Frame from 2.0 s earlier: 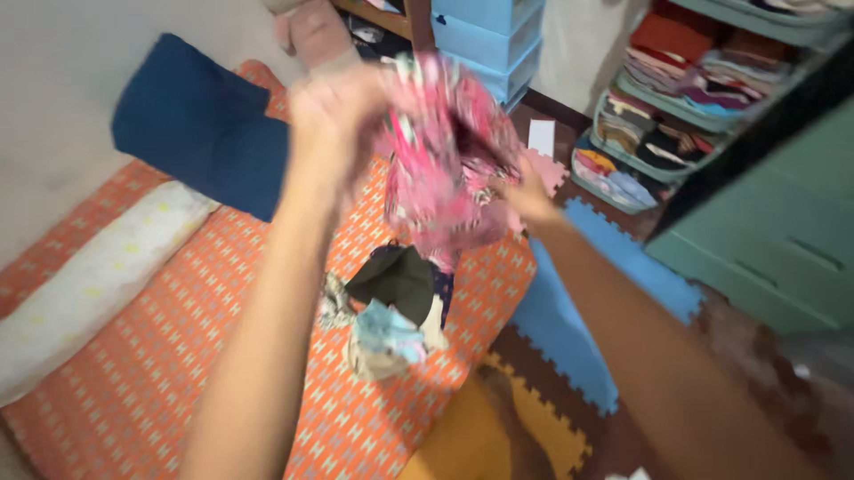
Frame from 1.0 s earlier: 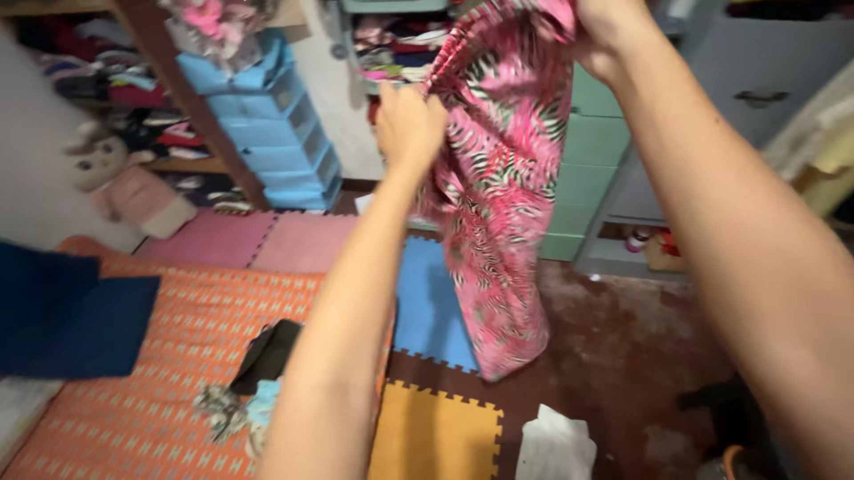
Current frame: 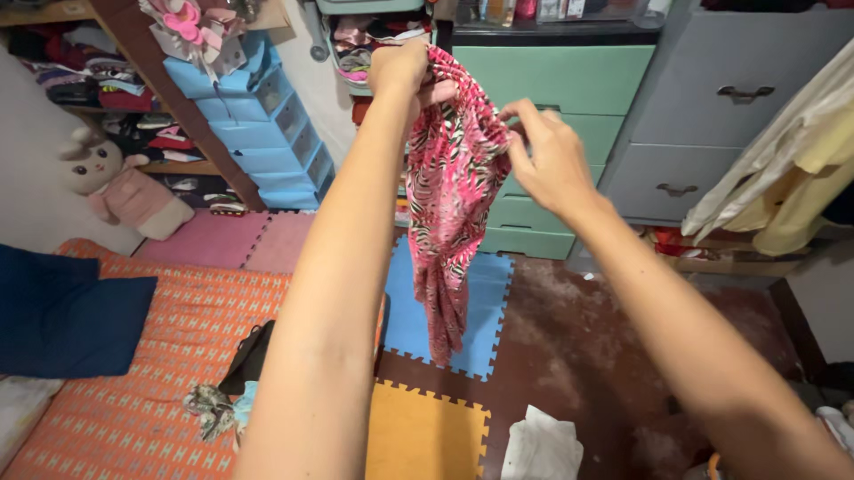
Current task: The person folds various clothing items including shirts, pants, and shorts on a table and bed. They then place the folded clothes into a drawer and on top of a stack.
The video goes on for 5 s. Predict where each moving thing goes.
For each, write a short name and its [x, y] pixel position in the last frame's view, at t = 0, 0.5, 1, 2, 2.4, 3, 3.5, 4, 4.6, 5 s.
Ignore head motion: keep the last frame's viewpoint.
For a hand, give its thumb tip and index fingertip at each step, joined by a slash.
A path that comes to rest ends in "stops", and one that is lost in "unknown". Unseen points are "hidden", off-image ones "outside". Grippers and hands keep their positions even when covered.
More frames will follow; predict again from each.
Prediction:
pink zebra-print pants: [451, 193] [431, 177] [470, 137] [563, 161] [472, 224] [454, 214] [515, 192] [772, 255] outside hidden
left hand: [420, 47]/[427, 58] [343, 37]/[354, 45] [383, 167]/[430, 181] [466, 150]/[480, 153] [403, 167]/[412, 174] [347, 71]/[344, 93] [419, 117]/[427, 111] [750, 130]/[762, 116] unknown
right hand: [512, 134]/[509, 115] [476, 57]/[467, 53] outside outside [559, 140]/[521, 163] [559, 82]/[570, 90] [635, 99]/[652, 110] outside unknown

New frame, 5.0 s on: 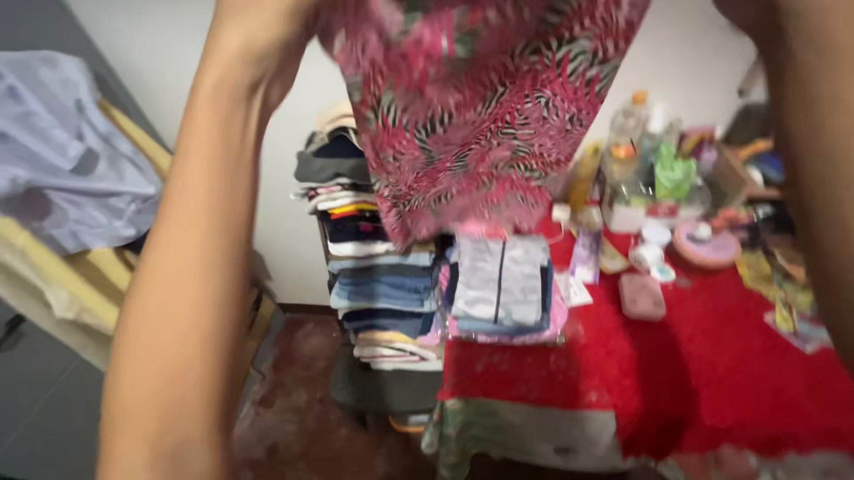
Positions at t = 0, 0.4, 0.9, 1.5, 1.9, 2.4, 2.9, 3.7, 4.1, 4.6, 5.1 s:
pink zebra-print pants: [480, 113] [495, 298] [481, 271] [496, 251] [502, 304] [495, 292] [483, 152] [474, 264] [484, 255] [489, 245] [495, 256]
right hand: [650, 46]/[638, 33] [600, 328]/[586, 320] [534, 252]/[528, 231] [587, 265]/[557, 248] [580, 279]/[575, 266] [557, 251]/[572, 256] [611, 129]/[622, 111] [512, 242]/[527, 219] [536, 250]/[548, 234] [532, 193]/[527, 184] [479, 252]/[469, 228]

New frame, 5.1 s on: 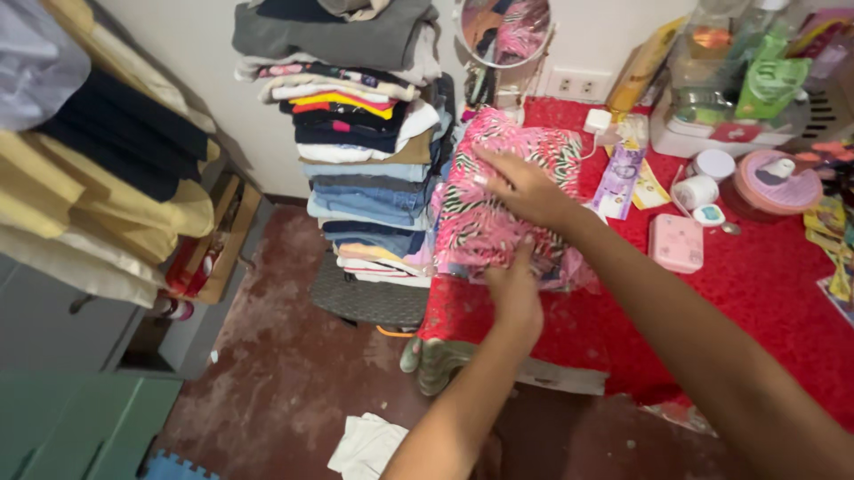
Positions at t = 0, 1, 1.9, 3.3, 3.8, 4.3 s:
left hand: [528, 241]/[524, 238] [452, 303]/[473, 311] outside outside outside outside
right hand: [486, 183]/[478, 146] [447, 235]/[442, 201] outside outside outside outside

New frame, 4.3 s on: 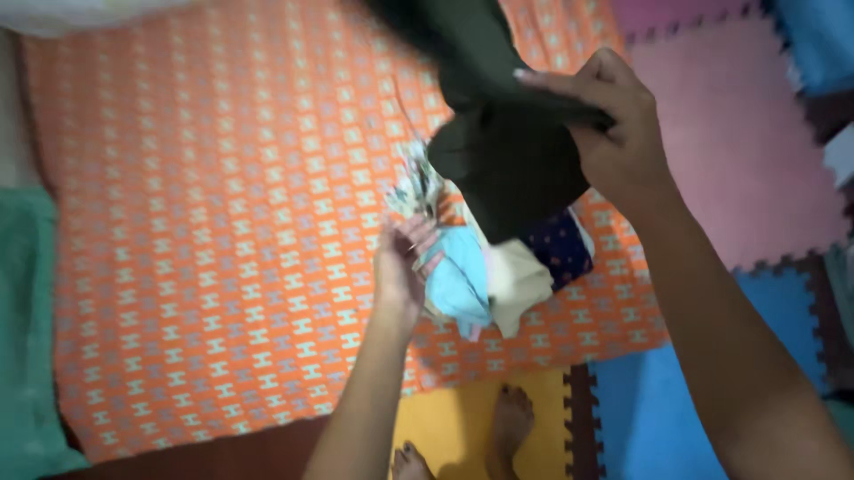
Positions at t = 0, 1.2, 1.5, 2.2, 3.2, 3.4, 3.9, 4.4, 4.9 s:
black bra: [500, 127] [306, 218] [322, 264] [352, 257] stops
floral bra: [416, 180] [408, 181] [408, 182] [301, 285] [291, 280] stops
cream bra: [514, 280] [514, 280] [514, 280] [514, 280] [500, 258] [455, 174] [328, 266] [329, 274] [329, 274]
navy strawberry-print garment: [560, 247] [560, 247] [560, 247] [560, 247] [560, 247] [560, 247] [560, 247] [527, 236] [511, 225]
left hand: [386, 224]/[421, 222] [264, 186]/[268, 179] [297, 247]/[266, 228] [329, 306]/[325, 305] [414, 277]/[400, 277] [323, 259]/[331, 261] [324, 325]/[313, 299] [471, 253]/[462, 235] [481, 241]/[481, 251]
right hand: [564, 123]/[539, 92] [411, 174]/[421, 165] [419, 192]/[418, 189] [389, 268]/[378, 258] [495, 257]/[518, 251] [456, 197]/[471, 191] [359, 279]/[360, 271] [572, 226]/[580, 224] [526, 234]/[549, 208]

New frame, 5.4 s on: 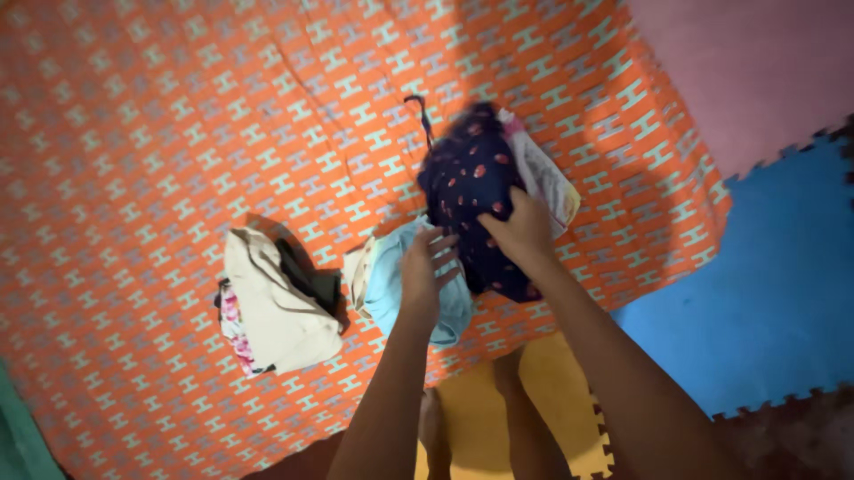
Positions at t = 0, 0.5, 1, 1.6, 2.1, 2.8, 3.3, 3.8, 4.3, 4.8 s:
navy strawberry-print garment: [478, 200] outside hidden hidden hidden outside outside hidden hidden hidden
left hand: [422, 228]/[442, 228] outside unknown

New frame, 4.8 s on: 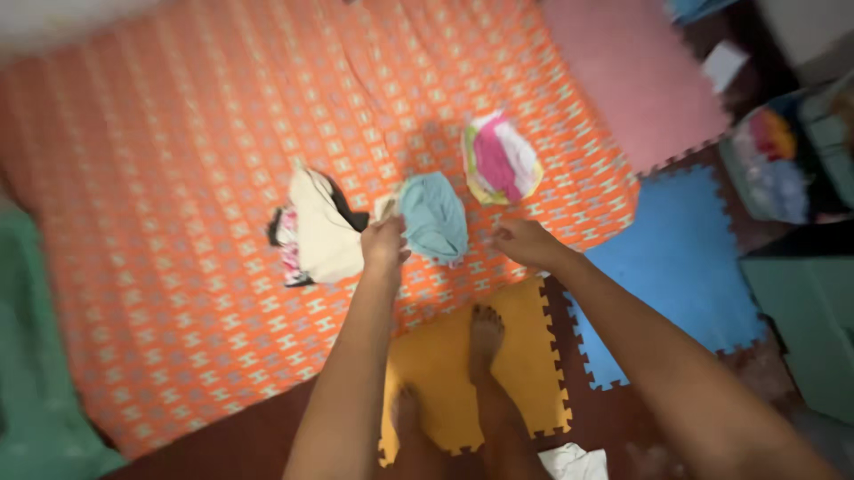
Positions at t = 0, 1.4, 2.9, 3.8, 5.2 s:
light blue underwear: [432, 216] [491, 157] outside outside hidden
pink, white and yellow underwear bundle: [500, 160] [500, 160] outside outside hidden
crumpled beige bra: [387, 211] [387, 211] [387, 211] [387, 211] [423, 225]
left hand: [398, 215]/[401, 221] [478, 200]/[468, 198] outside outside [410, 269]/[404, 250]
right hand: [485, 244]/[494, 238] [508, 150]/[529, 135] outside outside [451, 271]/[440, 261]

